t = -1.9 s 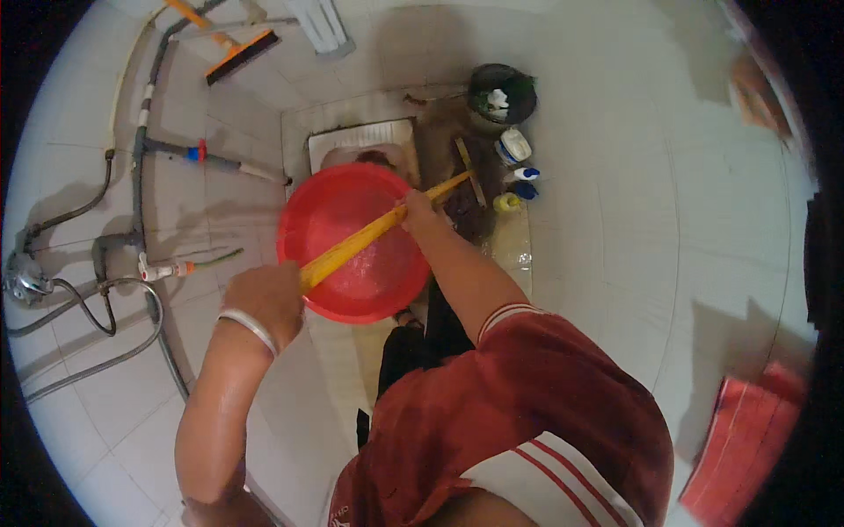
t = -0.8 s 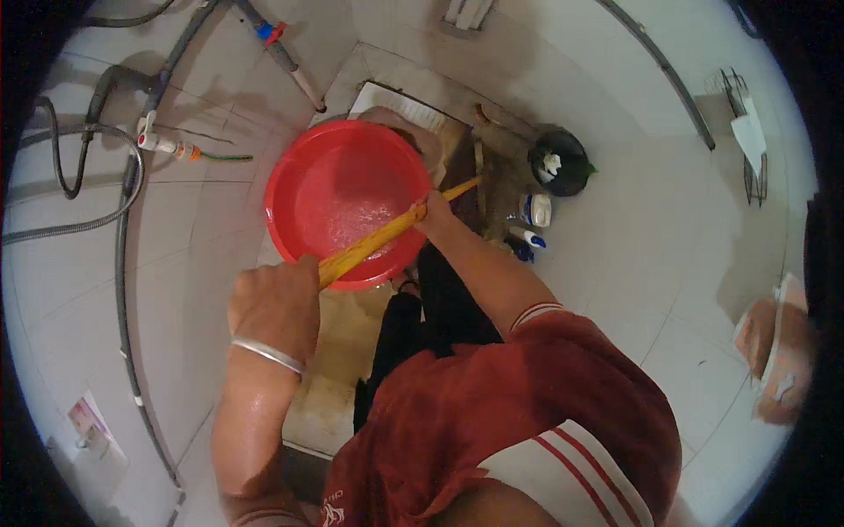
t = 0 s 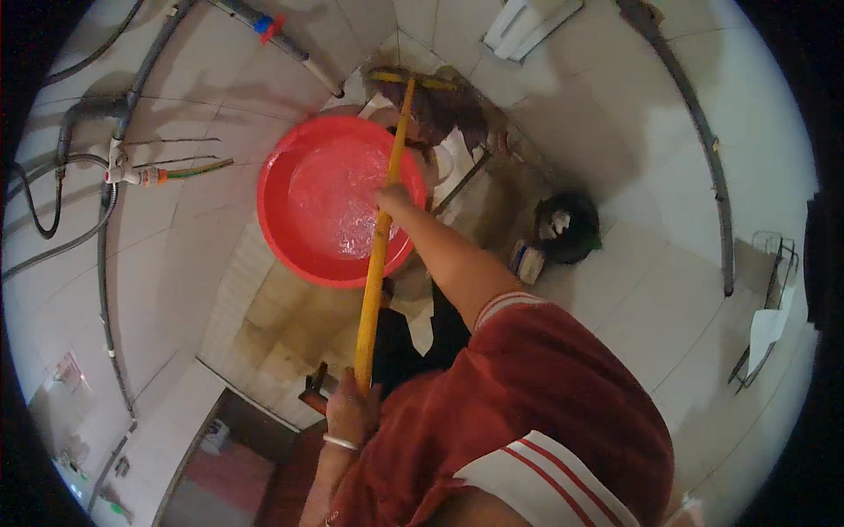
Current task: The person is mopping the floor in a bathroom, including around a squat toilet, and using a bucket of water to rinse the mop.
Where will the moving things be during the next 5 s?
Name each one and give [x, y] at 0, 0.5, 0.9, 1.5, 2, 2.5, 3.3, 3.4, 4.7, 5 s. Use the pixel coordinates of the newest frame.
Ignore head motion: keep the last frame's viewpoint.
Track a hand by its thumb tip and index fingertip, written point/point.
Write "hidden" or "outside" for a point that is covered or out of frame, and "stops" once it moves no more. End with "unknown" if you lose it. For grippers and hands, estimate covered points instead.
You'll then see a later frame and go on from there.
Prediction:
mop with yellow handle: [388, 208] [404, 246] [421, 296] [397, 246] [408, 246] [379, 312] [388, 335] [394, 333] [426, 304] [407, 313]
left hand: [371, 390]/[349, 376] [372, 469]/[361, 465] [384, 473]/[381, 477] [368, 386]/[362, 378] [338, 441]/[331, 430] [320, 505]/[315, 502] [361, 464]/[356, 465] [365, 459]/[361, 460] [376, 452]/[373, 454] [348, 450]/[342, 453]
right hand: [373, 192]/[378, 195] [394, 234]/[398, 243] [415, 283]/[420, 290] [399, 205]/[401, 209] [391, 244]/[394, 246] [393, 243]/[398, 246] [397, 299]/[400, 303] [401, 285]/[402, 289] [432, 241]/[435, 243] [419, 238]/[421, 240]

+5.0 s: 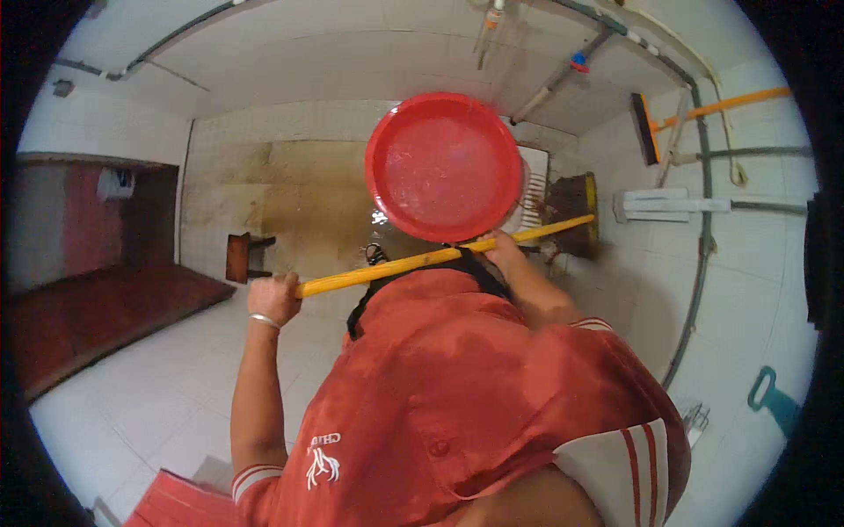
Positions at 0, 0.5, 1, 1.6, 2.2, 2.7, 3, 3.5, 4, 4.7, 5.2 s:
mop with yellow handle: [468, 249] [452, 258] [404, 252] [248, 233] [189, 199] [233, 198] [273, 221] [319, 318] [274, 316] [300, 277] [358, 261]
left hand: [297, 291]/[290, 286] [286, 292]/[282, 287] [219, 288]/[214, 279] [141, 372]/[136, 372] [201, 335]/[204, 342] [264, 224]/[267, 235] [314, 312]/[315, 322] [330, 423]/[330, 434] [232, 433]/[220, 427] [186, 347]/[174, 341] [200, 247]/[191, 244]
right hand: [494, 229]/[494, 231] [490, 240]/[487, 242] [413, 240]/[411, 240] [216, 245]/[222, 246] [199, 222]/[201, 221] [246, 208]/[250, 205] [277, 233]/[288, 231] [333, 342]/[346, 342] [280, 313]/[281, 314] [294, 272]/[293, 275] [331, 249]/[326, 257]

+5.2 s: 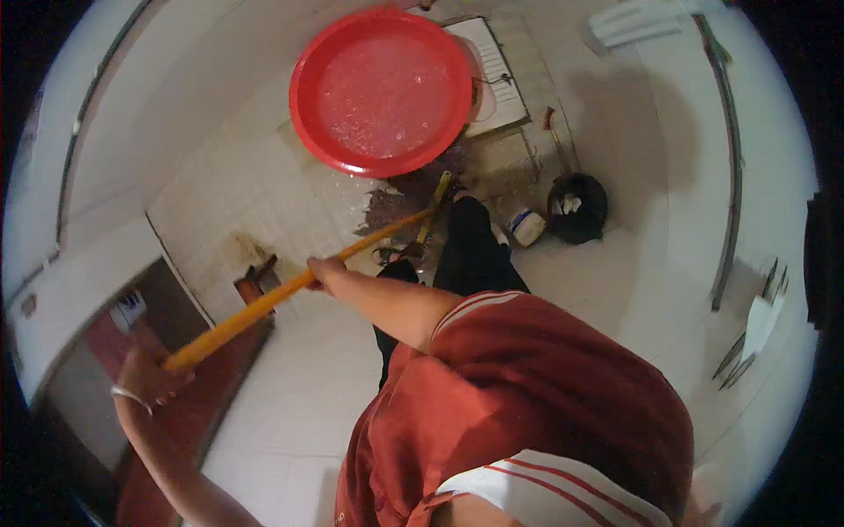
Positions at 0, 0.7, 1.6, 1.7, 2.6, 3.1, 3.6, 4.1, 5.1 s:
mop with yellow handle: [332, 262] [326, 257] [401, 208] [375, 202] [421, 144] [419, 87] [393, 116] [385, 119] [434, 160]
left hand: [182, 370]/[176, 370] [199, 359]/[191, 357] [274, 318]/[273, 315] [253, 315]/[251, 312] [243, 332]/[239, 322] [324, 233]/[327, 233] [322, 287]/[316, 291] [287, 277]/[279, 279] [226, 292]/[215, 288]
right hand: [307, 259]/[309, 267] [310, 250]/[315, 255] [383, 203]/[391, 206] [367, 202]/[373, 205] [361, 171]/[373, 172] [442, 108]/[441, 114] [471, 83]/[474, 75] [464, 107]/[466, 104] [429, 144]/[431, 147]

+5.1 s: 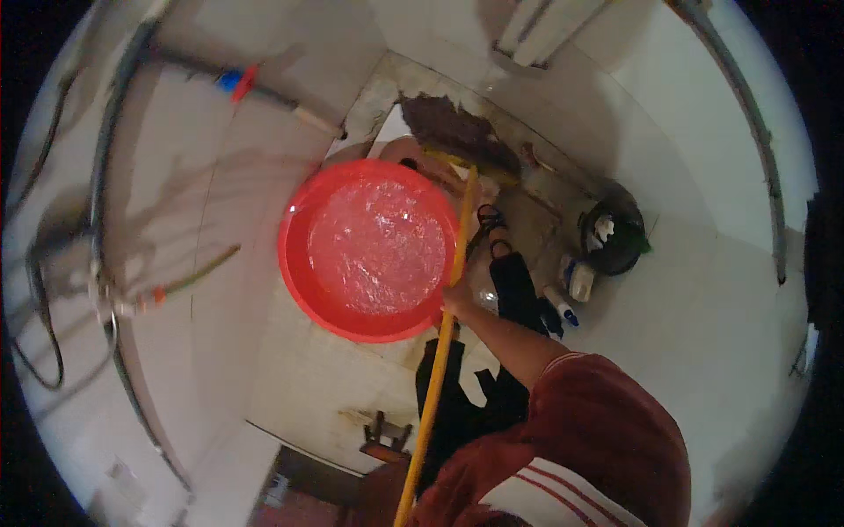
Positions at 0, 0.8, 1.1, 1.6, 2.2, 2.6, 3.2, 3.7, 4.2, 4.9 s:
mop with yellow handle: [448, 310] [450, 389] [455, 406] [470, 427] [497, 387] [493, 395] [486, 396] [487, 388] [480, 396] [454, 425]
left hand: [364, 509]/[354, 509] outside outside outside [443, 526]/outside [451, 521]/[444, 522] [447, 521]/[443, 521] [443, 521]/[437, 519] outside outside
right hand: [434, 291]/[437, 290] [456, 327]/[460, 329] [463, 337]/[466, 339] [474, 315]/[477, 317] [502, 302]/[507, 292] [498, 317]/[506, 303] [490, 322]/[502, 307] [493, 305]/[499, 290] [489, 308]/[496, 296] [467, 337]/[476, 328]

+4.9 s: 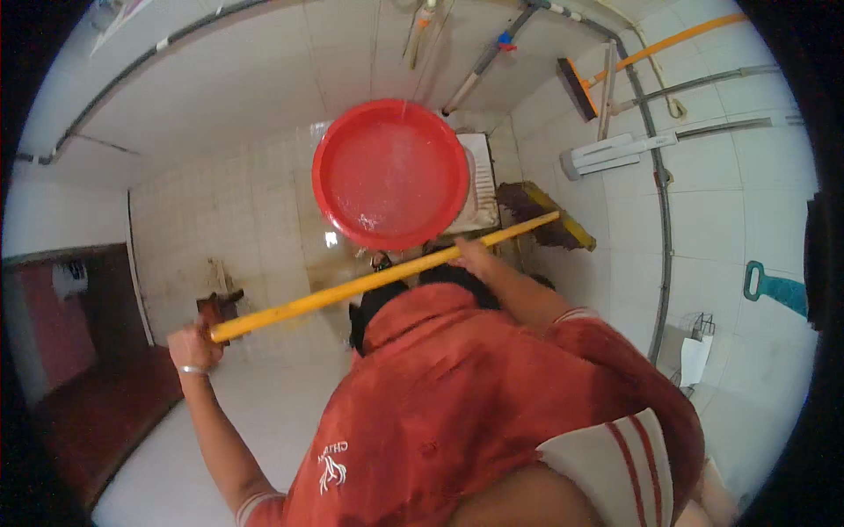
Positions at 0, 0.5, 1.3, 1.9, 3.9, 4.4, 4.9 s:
mop with yellow handle: [425, 262] [418, 255] [439, 239] [460, 216] [425, 179] [436, 183] [439, 176]
short green tap hose: [415, 49] [415, 49] [415, 49] [415, 49] [422, 46] [423, 66] [424, 59]
left hand: [212, 335]/[205, 327] [212, 344]/[205, 340] [224, 368]/[224, 370] [255, 362]/[254, 363] [435, 190]/[438, 198] [452, 191]/[451, 198] [457, 187]/[457, 195]
right hand: [457, 239]/[459, 246] [456, 224]/[455, 229] [434, 225]/[436, 232] [451, 205]/[454, 211] [418, 60]/[419, 50] [420, 66]/[420, 64] [416, 64]/[417, 62]

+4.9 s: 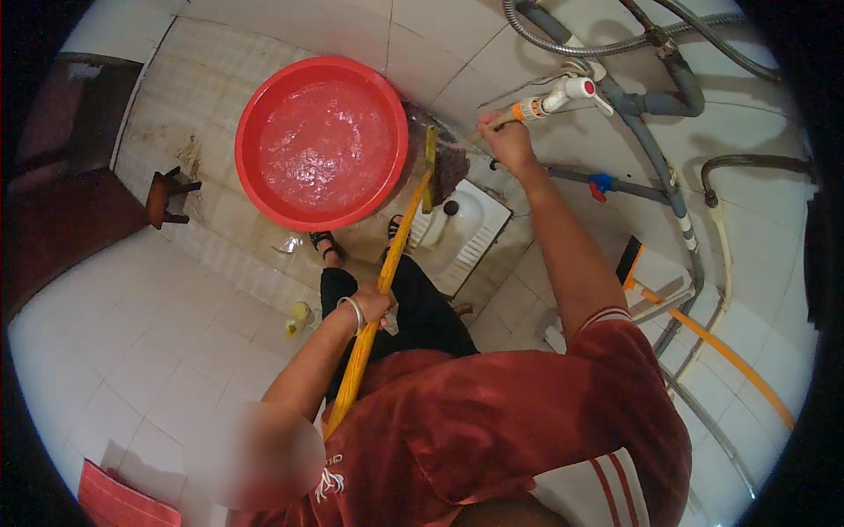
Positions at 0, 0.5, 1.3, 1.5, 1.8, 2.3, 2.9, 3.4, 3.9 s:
mop with yellow handle: [388, 274] [409, 278] [435, 268] [440, 275] [440, 274] [419, 277] [407, 280] [404, 280] [396, 290]
short green tap hose: [489, 130] [488, 132] [481, 136] [480, 132] [495, 140] [509, 135] [498, 134] stops
left hand: [395, 299]/[387, 308] [407, 315]/[396, 306] [421, 328]/[414, 300] [428, 328]/[420, 300] [427, 325]/[419, 295] [416, 328]/[400, 301] [404, 324]/[402, 316] [396, 324]/[400, 313] [386, 346]/[392, 327]
right hand: [479, 124]/[483, 120] [486, 125]/[489, 119] [482, 130]/[488, 127] [479, 128]/[484, 124] [489, 132]/[495, 129] [498, 131]/[511, 135] [477, 125]/[487, 124] [476, 128]/[479, 124] [472, 127]/[477, 122]

